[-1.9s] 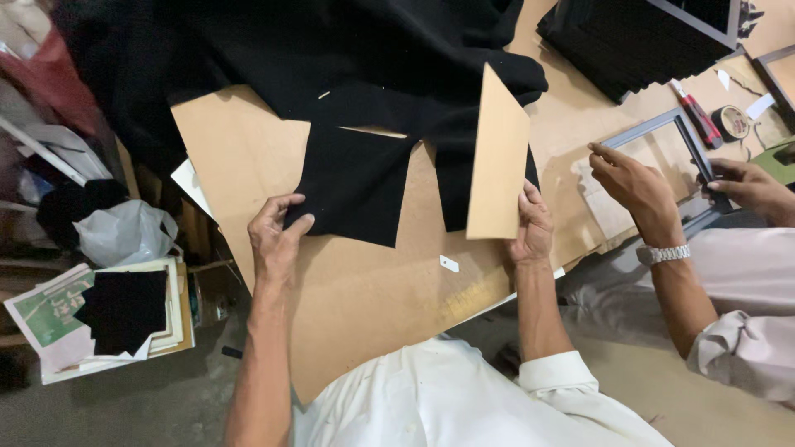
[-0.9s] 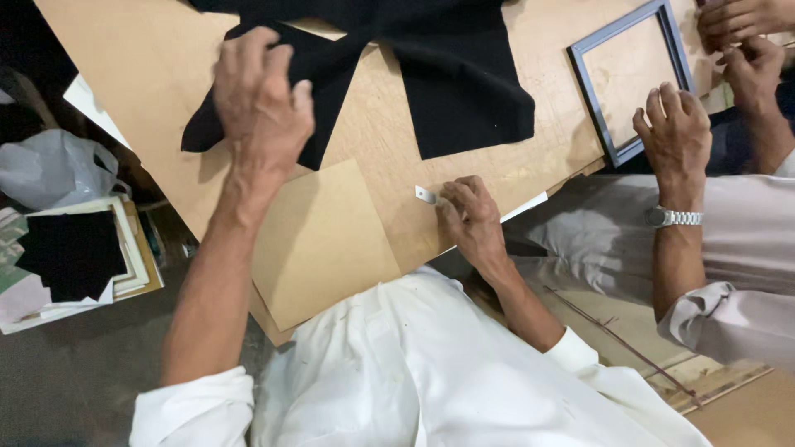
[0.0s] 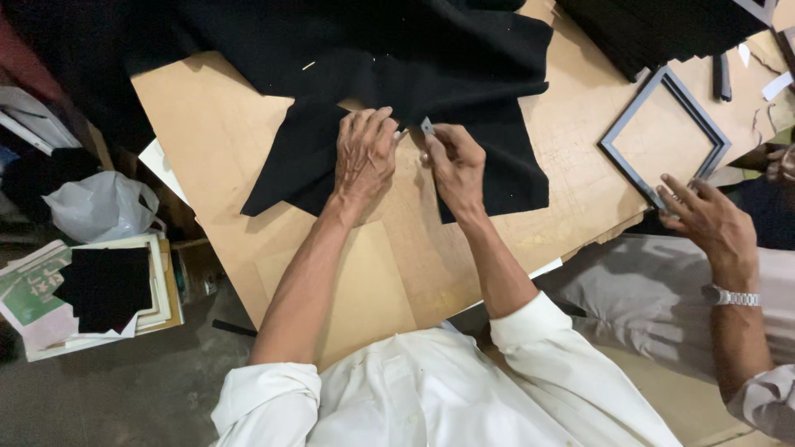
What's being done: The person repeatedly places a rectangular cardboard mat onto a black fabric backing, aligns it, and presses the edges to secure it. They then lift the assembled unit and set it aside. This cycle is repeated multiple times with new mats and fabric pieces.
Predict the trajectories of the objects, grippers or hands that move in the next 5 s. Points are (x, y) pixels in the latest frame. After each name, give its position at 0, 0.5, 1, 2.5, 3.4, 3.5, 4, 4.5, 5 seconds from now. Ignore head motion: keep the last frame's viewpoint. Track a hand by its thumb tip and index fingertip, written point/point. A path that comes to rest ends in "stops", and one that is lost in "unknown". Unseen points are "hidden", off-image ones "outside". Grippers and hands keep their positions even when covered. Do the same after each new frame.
small metal blade: (427, 128) (411, 121) (455, 127) (402, 128) (420, 129) (405, 124) (390, 136) (463, 139) (420, 144)
small black fabric piece: (311, 159) (310, 161) (309, 159) (306, 161) (300, 162) (298, 162) (296, 165) (285, 175) (323, 169)
left hand: (396, 135)/(392, 122) (395, 133)/(391, 120) (399, 135)/(392, 116) (388, 138)/(389, 127) (386, 147)/(386, 134) (385, 147)/(387, 134) (377, 145)/(377, 133) (357, 169)/(328, 140) (301, 141)/(267, 125)
right hand: (433, 139)/(432, 131) (414, 131)/(415, 123) (452, 137)/(452, 130) (408, 137)/(410, 133) (428, 138)/(426, 129) (414, 136)/(413, 128) (400, 146)/(398, 141) (459, 150)/(461, 135) (420, 155)/(417, 146)

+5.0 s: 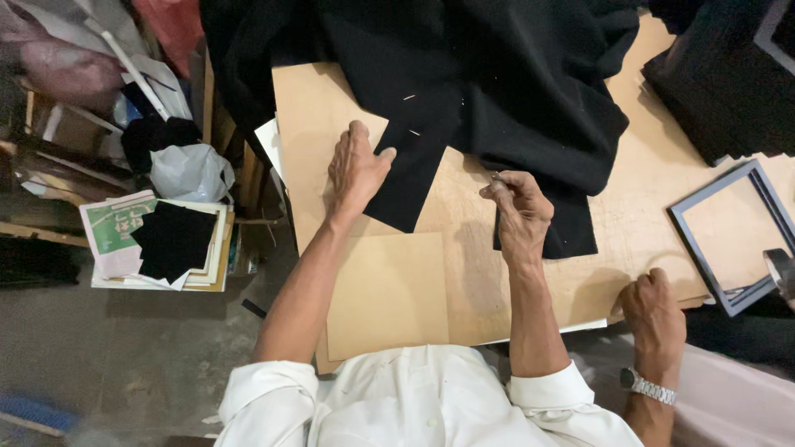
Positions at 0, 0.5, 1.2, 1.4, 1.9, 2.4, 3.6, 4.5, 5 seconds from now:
small metal blade: (494, 178) (493, 188) (449, 135) (426, 126) hidden hidden hidden (475, 116) (479, 241)
small black fabric piece: (400, 180) (400, 183) (388, 187) (387, 187) (387, 187) (388, 187) (387, 189) (387, 189) (393, 179)
left hand: (388, 151)/(365, 132) (398, 147)/(404, 108) (397, 139)/(408, 112) (399, 143)/(411, 109) (402, 144)/(413, 107) (406, 144)/(416, 105) (405, 148)/(414, 104) (398, 140)/(394, 70) (386, 152)/(372, 134)
right hand: (494, 185)/(494, 177) (494, 199)/(499, 189) (460, 141)/(457, 131) (438, 130)/(430, 117) (436, 133)/(430, 127) (422, 126)/(416, 117) (414, 121)/(408, 112) (483, 125)/(483, 126) (487, 244)/(485, 247)

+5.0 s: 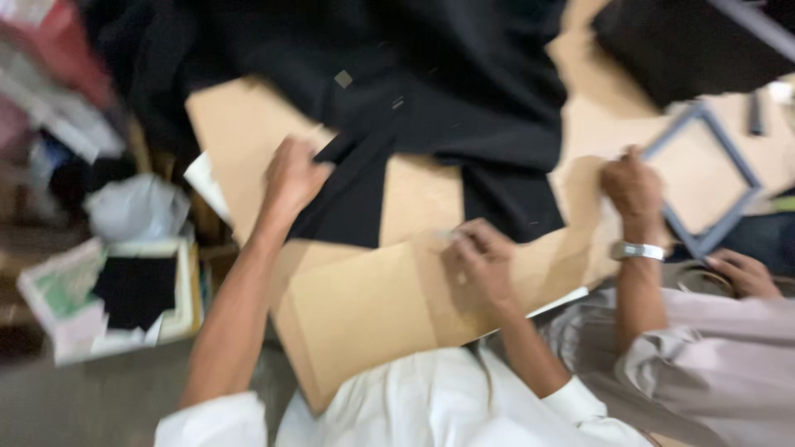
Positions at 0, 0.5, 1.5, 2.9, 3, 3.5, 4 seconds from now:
tan cardboard mat: (363, 313) (363, 313) (363, 313) (550, 299) (541, 302) (414, 292) (343, 298)
small metal blade: (447, 236) (446, 235) (445, 234) (441, 196) (439, 198) (323, 150) hidden
small black fabric piece: (345, 192) outside hidden hidden hidden hidden hidden
large black fabric sheet: (391, 68) (391, 68) (453, 127) (412, 99) stops
left hand: (333, 162)/(313, 145) outside (326, 127)/(316, 112) (434, 202)/(430, 192) (429, 205)/(427, 194) (328, 144)/(337, 142) (346, 125)/(348, 129)
right hand: (456, 238)/(455, 241) (478, 230)/(479, 229) (455, 240)/(456, 242) (608, 334)/(629, 313) (596, 335)/(617, 314) (472, 297)/(478, 274) (479, 235)/(481, 226)

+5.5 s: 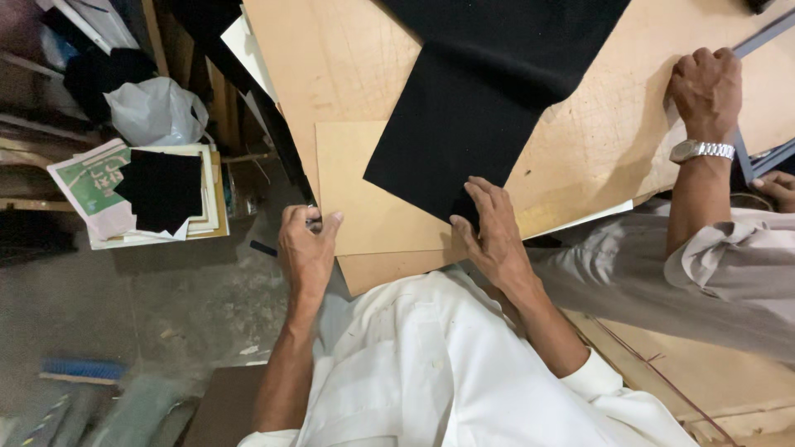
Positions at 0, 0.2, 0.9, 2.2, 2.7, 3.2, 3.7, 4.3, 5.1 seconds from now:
tan cardboard mat: (373, 199) (371, 199) (248, 192) (431, 138) (431, 138) (433, 141) (437, 145) (436, 148) (434, 152)
small metal blade: (314, 225) (306, 239) hidden (439, 219) (472, 217) (489, 187) (495, 194) (496, 197) (485, 203)
left hand: (339, 216)/(320, 216) (334, 224)/(317, 229) (164, 249)/(164, 247) (427, 227)/(421, 198) (426, 206)/(418, 171) (376, 114)/(370, 102) (379, 102)/(382, 99) (389, 110)/(388, 116) (384, 109)/(382, 114)
right hand: (454, 220)/(466, 185) (472, 204)/(490, 172) (463, 255)/(461, 228) (457, 232)/(456, 210) (485, 218)/(486, 212) (498, 184)/(498, 185) (507, 196)/(507, 193) (510, 199)/(512, 199) (498, 202)/(497, 200)

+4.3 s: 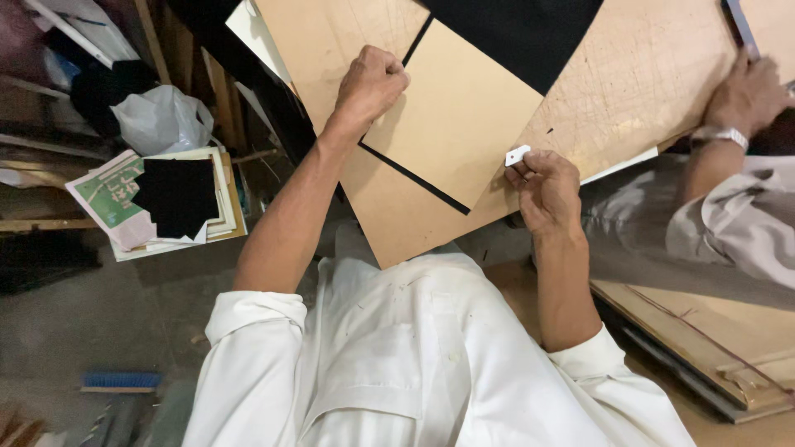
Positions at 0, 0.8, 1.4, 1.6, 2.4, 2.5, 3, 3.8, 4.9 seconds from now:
left hand: (400, 80)/(399, 86) (394, 79)/(393, 85) (395, 74)/(395, 81) (396, 74)/(395, 80) (396, 74)/(394, 85) (396, 73)/(394, 83) (517, 162)/(516, 155) (520, 151)/(517, 148) (416, 214)/(410, 179)
right hand: (532, 156)/(533, 156) (519, 161)/(519, 158) (516, 155)/(512, 153) (517, 156)/(515, 156) (519, 154)/(519, 154) (525, 155)/(521, 153) (535, 162)/(533, 159) (529, 163)/(526, 153) (453, 240)/(443, 214)

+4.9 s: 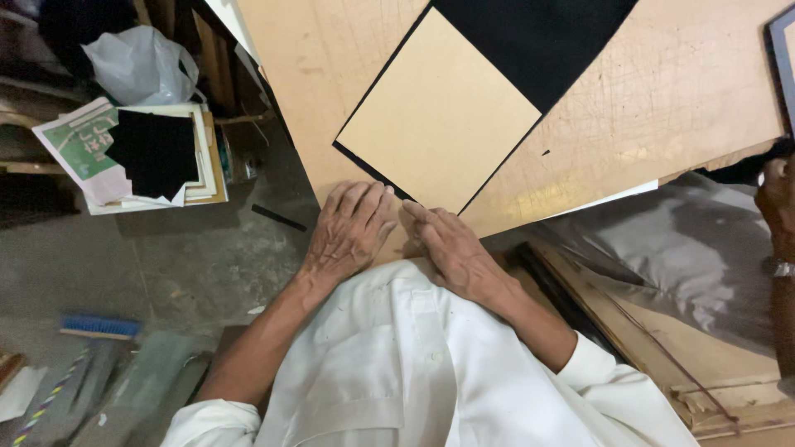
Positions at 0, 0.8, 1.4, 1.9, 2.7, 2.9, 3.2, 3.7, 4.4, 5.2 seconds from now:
small metal blade: hidden hidden hidden (497, 33) outside outside outside (497, 50) (575, 116) (601, 126)
left hand: (392, 224)/(389, 188) (391, 219)/(391, 183) (403, 218)/(397, 181) (489, 129)/(428, 33) (485, 135)/(423, 34) (488, 139)/(424, 35) (486, 140)/(429, 35) (486, 138)/(424, 33) (489, 136)/(427, 33) (376, 120)/(343, 93)
right hand: (428, 257)/(420, 230) (417, 257)/(410, 217) (466, 229)/(464, 213) (499, 45)/(501, 36) (453, 11)/outside (449, 9)/outside (447, 11)/(446, 7) (494, 54)/(482, 41) (580, 134)/(580, 118) (471, 192)/(498, 171)

